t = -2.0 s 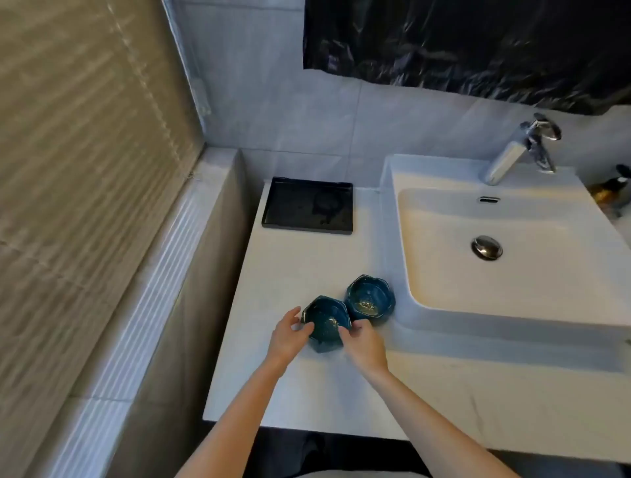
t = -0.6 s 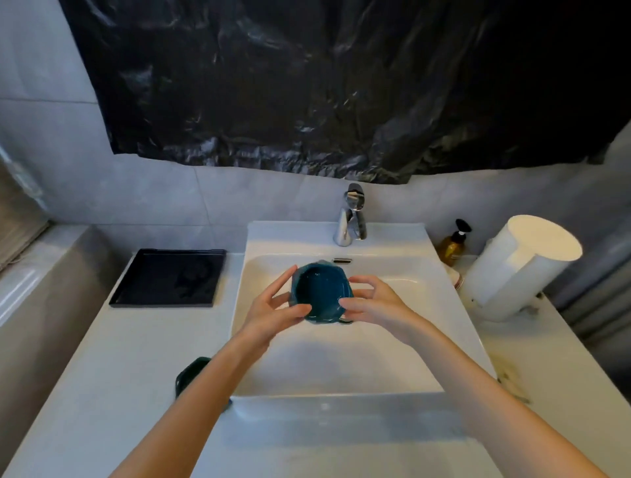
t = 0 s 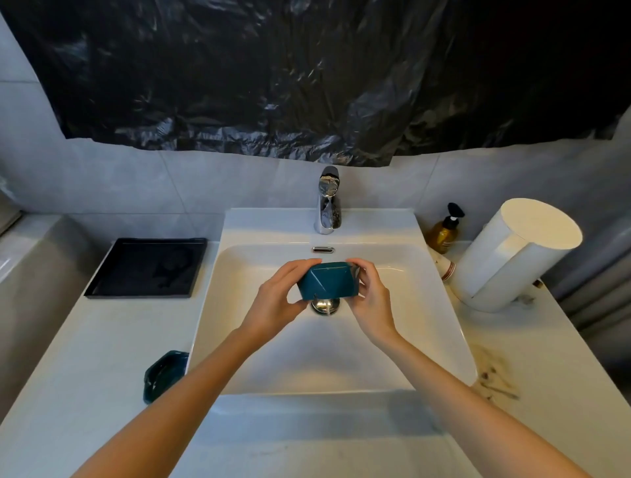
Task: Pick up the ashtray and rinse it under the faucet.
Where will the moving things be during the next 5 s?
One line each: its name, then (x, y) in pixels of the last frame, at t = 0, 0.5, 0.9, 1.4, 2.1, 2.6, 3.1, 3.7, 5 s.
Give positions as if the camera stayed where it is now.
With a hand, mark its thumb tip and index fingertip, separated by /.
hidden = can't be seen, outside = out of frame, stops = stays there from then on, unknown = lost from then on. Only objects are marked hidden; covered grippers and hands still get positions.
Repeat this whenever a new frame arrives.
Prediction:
teal hexagonal ashtray: (328, 281) (319, 286) (317, 274) (332, 256) (325, 255) (327, 255) (334, 267) (335, 267) (320, 261)
chrome faucet lever: (329, 178) (329, 178) (329, 178) (327, 183) (330, 169) (333, 164) stops
left hand: (313, 299)/(317, 259) (315, 302)/(304, 276) (312, 284)/(298, 264) (325, 263)/(313, 243) (321, 261)/(317, 245) (322, 263)/(315, 242) (327, 258)/(323, 265) (324, 262)/(327, 265) (307, 252)/(307, 245)
right hand: (335, 291)/(347, 262) (339, 289)/(340, 270) (328, 193)/(325, 165) (323, 195)/(319, 176) (344, 182)/(317, 161) (329, 185)/(328, 159) (346, 257)/(343, 262) (346, 257)/(343, 257) (319, 296)/(310, 261)

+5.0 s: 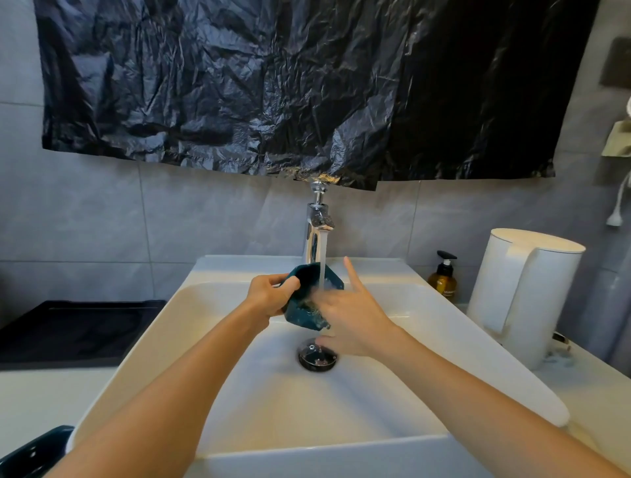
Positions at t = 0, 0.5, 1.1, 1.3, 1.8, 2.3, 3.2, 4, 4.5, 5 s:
left hand: (295, 279)/(294, 277) (303, 285)/(306, 288) (299, 286)/(305, 289) (294, 279)/(294, 273) (292, 277)/(292, 264) (305, 277)/(296, 264) (298, 275)/(295, 270) (289, 278)/(286, 280) (287, 277)/(286, 282) (295, 280)/(293, 280)
right hand: (310, 336)/(299, 287) (304, 329)/(308, 281) (314, 336)/(310, 287) (313, 322)/(323, 316) (331, 311)/(311, 306) (309, 320)/(312, 308) (331, 339)/(327, 325) (315, 323)/(306, 320) (309, 322)/(306, 313) (331, 322)/(323, 318)

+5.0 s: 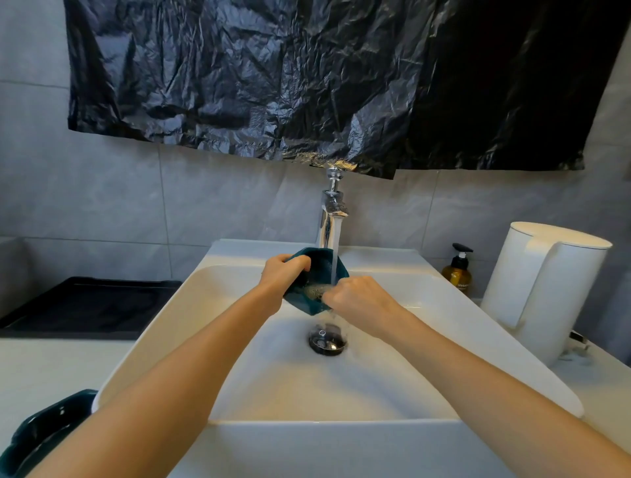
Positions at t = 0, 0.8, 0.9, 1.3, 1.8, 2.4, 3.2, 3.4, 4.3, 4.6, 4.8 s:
teal hexagonal ashtray: (314, 279) (308, 283) (309, 287) (306, 276) (307, 280) (317, 267) (316, 290) (324, 302) (323, 293) (320, 295) (319, 290)
left hand: (308, 265)/(306, 265) (299, 275)/(299, 278) (304, 276)/(304, 279) (294, 264)/(294, 270) (298, 263)/(300, 267) (304, 260)/(302, 259) (305, 277)/(307, 279) (311, 287)/(318, 289) (308, 277)/(311, 278) (309, 274)/(309, 270) (305, 271)/(305, 267)
right hand: (342, 308)/(334, 304) (309, 317)/(289, 301) (305, 322)/(289, 291) (316, 302)/(304, 295) (321, 316)/(317, 314) (307, 296)/(299, 282) (339, 280)/(326, 265) (330, 276)/(335, 278) (339, 283)/(329, 281) (331, 271)/(345, 293) (335, 270)/(339, 286)

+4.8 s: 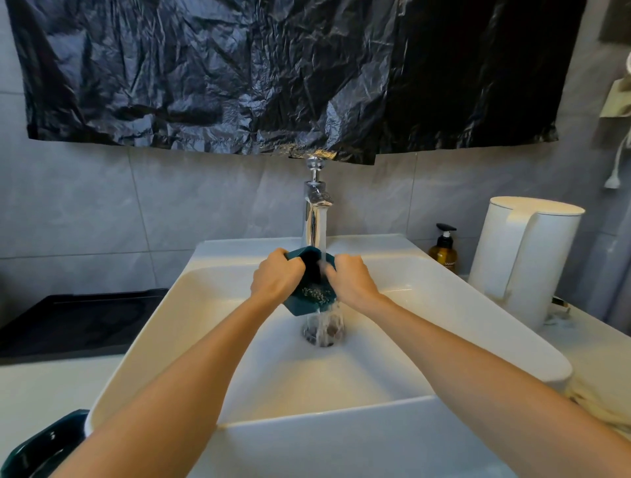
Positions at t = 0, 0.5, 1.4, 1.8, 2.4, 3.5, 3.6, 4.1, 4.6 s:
teal hexagonal ashtray: (311, 282) (308, 260) (307, 276) (304, 271) (306, 261) (299, 280) (301, 277) (294, 266) (309, 273)
left hand: (295, 265)/(294, 261) (297, 254)/(286, 248) (300, 262)/(287, 263) (287, 256)/(273, 258) (290, 253)/(280, 243) (289, 266)/(283, 267) (291, 263)/(285, 266) (283, 258)/(274, 256) (298, 263)/(291, 262)
right hand: (325, 260)/(330, 276) (321, 268)/(318, 261) (327, 261)/(316, 274) (322, 266)/(312, 270) (306, 275)/(300, 267) (318, 281)/(308, 283) (318, 276)/(311, 281) (307, 279)/(300, 264) (321, 253)/(329, 272)

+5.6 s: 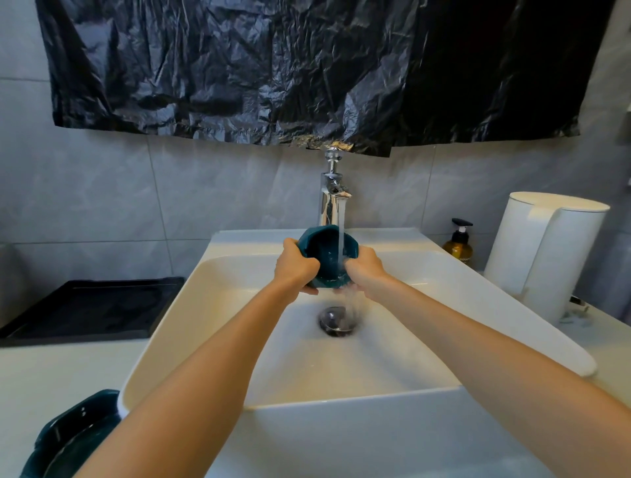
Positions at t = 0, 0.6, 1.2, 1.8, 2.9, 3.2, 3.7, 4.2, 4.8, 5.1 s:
teal hexagonal ashtray: (328, 256) (339, 250) (330, 249) (347, 258) (353, 251) (333, 254) (344, 253) stops
left hand: (311, 267)/(306, 249) (320, 256)/(302, 258) (317, 227)/(324, 235) (340, 228)/(346, 238) (352, 219)/(355, 229) (334, 212)/(344, 233) (337, 212)/(349, 229) (347, 219)/(350, 231) (354, 224)/(352, 235) (346, 209)/(353, 231)
right hand: (341, 264)/(338, 254) (357, 250)/(361, 240) (319, 267)/(338, 246) (347, 228)/(334, 246) (352, 223)/(333, 239) (330, 225)/(325, 214) (345, 219)/(322, 244) (346, 221)/(326, 239) (350, 223)/(330, 243) (349, 214)/(332, 229)

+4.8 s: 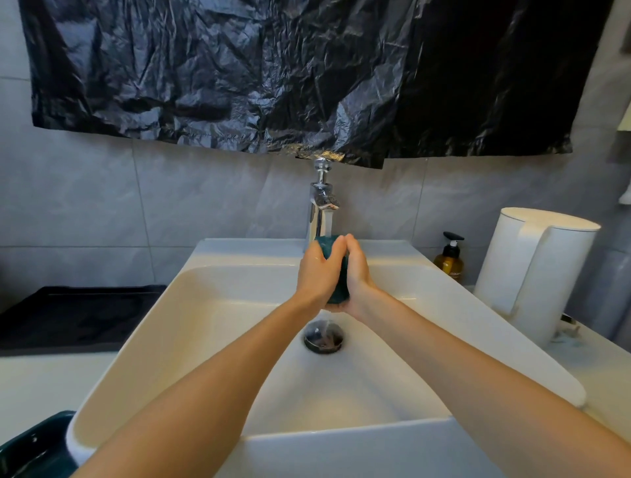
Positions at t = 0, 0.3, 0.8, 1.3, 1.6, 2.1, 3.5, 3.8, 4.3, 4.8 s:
teal hexagonal ashtray: (336, 269) (333, 265) (331, 268) (335, 271) (333, 266) (322, 273) (332, 273) (315, 267) (334, 269) (326, 263)
left hand: (341, 237)/(339, 248) (333, 222)/(340, 244) (329, 229)/(340, 247) (340, 231)/(343, 243) (333, 226)/(339, 240) (329, 232)/(340, 248) (336, 234)/(344, 251) (310, 231)/(324, 244) (347, 241)/(350, 252) (317, 228)/(331, 242)
right hand: (337, 235)/(316, 255) (336, 227)/(319, 241) (328, 231)/(314, 249) (336, 237)/(314, 256) (331, 234)/(313, 251) (320, 242)/(316, 241) (344, 311)/(355, 306) (316, 236)/(309, 228) (338, 228)/(318, 257) (322, 231)/(323, 226)

